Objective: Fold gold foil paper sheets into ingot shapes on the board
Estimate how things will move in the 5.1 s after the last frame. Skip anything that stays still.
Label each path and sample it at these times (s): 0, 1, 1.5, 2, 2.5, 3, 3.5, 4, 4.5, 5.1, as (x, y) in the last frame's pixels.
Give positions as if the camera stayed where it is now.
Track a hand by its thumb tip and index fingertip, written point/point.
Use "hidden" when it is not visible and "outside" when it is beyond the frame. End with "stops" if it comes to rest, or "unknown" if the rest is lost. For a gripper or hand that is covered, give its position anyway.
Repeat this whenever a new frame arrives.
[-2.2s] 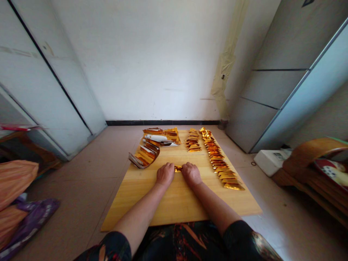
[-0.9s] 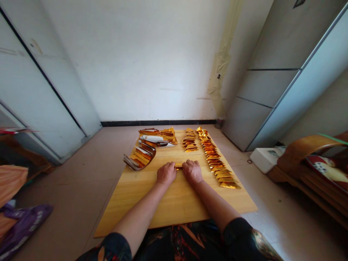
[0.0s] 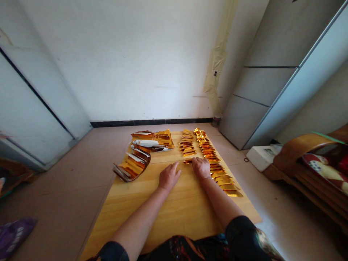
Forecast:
left hand: (178, 171)/(178, 163) (178, 173)/(178, 169) (177, 173)/(178, 169) (177, 173)/(178, 170) (176, 173)/(178, 170) (153, 165)/(149, 168) (138, 171)/(138, 176) (139, 169)/(141, 171) (139, 170)/(142, 173) (137, 171)/(139, 174)
right hand: (194, 161)/(194, 163) (194, 156)/(194, 158) (193, 159)/(193, 159) (187, 162)/(189, 162) (187, 161)/(190, 161) (183, 169)/(186, 172) (179, 173)/(181, 175) stops

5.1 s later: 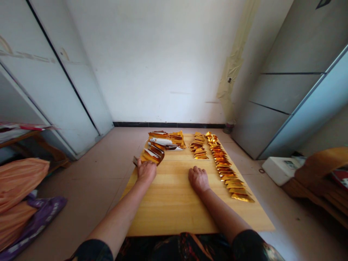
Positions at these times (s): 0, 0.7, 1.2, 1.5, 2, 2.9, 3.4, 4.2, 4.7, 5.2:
gold foil sheet with white back: hidden (177, 167) (188, 180) (188, 184) (187, 181) (184, 177) (182, 179) (183, 174) stops
left hand: (152, 166)/(154, 169) (168, 163)/(170, 163) (179, 179)/(179, 167) (178, 187)/(185, 179) (176, 190)/(185, 183) (180, 183)/(183, 183) (176, 179)/(178, 165) (177, 179)/(181, 176) (177, 182)/(180, 178) (178, 182)/(180, 178)
right hand: (191, 172)/(191, 175) (185, 170)/(181, 175) (191, 169)/(193, 160) (192, 171)/(188, 163) (188, 168)/(187, 166) (191, 176)/(188, 178) (187, 171)/(187, 172) (188, 169)/(188, 171) stops

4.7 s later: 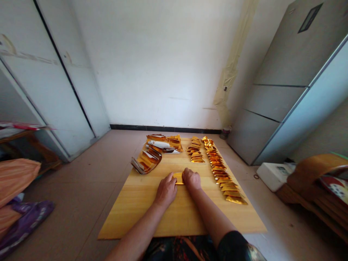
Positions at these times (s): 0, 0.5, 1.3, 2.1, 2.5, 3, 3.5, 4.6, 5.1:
right hand: (185, 172)/(186, 174) (185, 173)/(186, 175) (185, 174)/(187, 171) (177, 181)/(175, 182) (182, 182)/(179, 183) (178, 186)/(180, 183) (190, 185)/(189, 183) (183, 185)/(182, 185) (182, 181)/(182, 182)

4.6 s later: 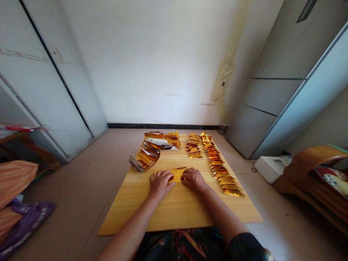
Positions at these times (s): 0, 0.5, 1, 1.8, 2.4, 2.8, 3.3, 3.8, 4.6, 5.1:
left hand: (173, 183)/(173, 177) (173, 181)/(174, 177) (171, 177)/(172, 178) (170, 171)/(169, 174) (170, 171)/(169, 172) (170, 171)/(170, 172) (170, 171)/(170, 172) (174, 172)/(174, 173) (172, 179)/(175, 180) (173, 179)/(177, 179)
right hand: (182, 181)/(181, 181) (181, 177)/(181, 178) (183, 176)/(181, 178) (184, 171)/(185, 168) (184, 170)/(185, 168) (184, 170)/(185, 168) (184, 170)/(185, 168) (184, 169)/(184, 170) (183, 172)/(181, 172) (179, 175)/(181, 172)

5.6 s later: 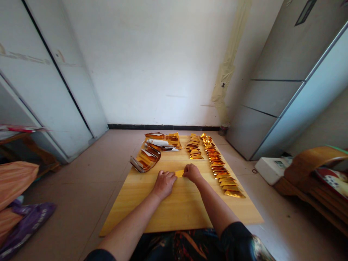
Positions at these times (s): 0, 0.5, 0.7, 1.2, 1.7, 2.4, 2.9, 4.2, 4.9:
left hand: (174, 179)/(177, 180) (173, 179)/(177, 180) (173, 180)/(176, 180) (172, 179)/(177, 179) (175, 175)/(173, 176) (170, 177)/(170, 176) (167, 178)/(170, 176) (169, 178)/(172, 175) (169, 179)/(173, 176)
right hand: (185, 175)/(184, 173) (188, 175)/(187, 173) (193, 172)/(190, 172) (181, 175)/(177, 173) (181, 175)/(177, 174) (181, 175)/(177, 174) (181, 175)/(177, 174) (186, 176)/(181, 175) (184, 178)/(181, 180)

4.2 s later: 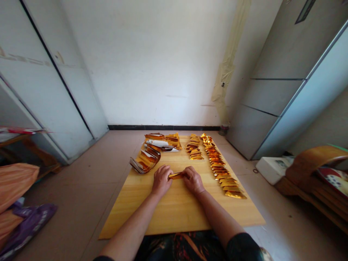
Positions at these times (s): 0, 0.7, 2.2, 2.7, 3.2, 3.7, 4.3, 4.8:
left hand: (169, 179)/(173, 175) (169, 180)/(173, 177) (171, 174)/(171, 175) (171, 174)/(169, 177) (170, 175)/(168, 173) (176, 174)/(177, 176) (173, 179)/(176, 181) (173, 181)/(177, 179)
right hand: (186, 177)/(181, 176) (185, 179)/(181, 180) (184, 174)/(185, 175) (185, 174)/(186, 175) (185, 175)/(188, 174) (185, 173)/(184, 175) (190, 169)/(186, 168) (182, 172)/(179, 173)

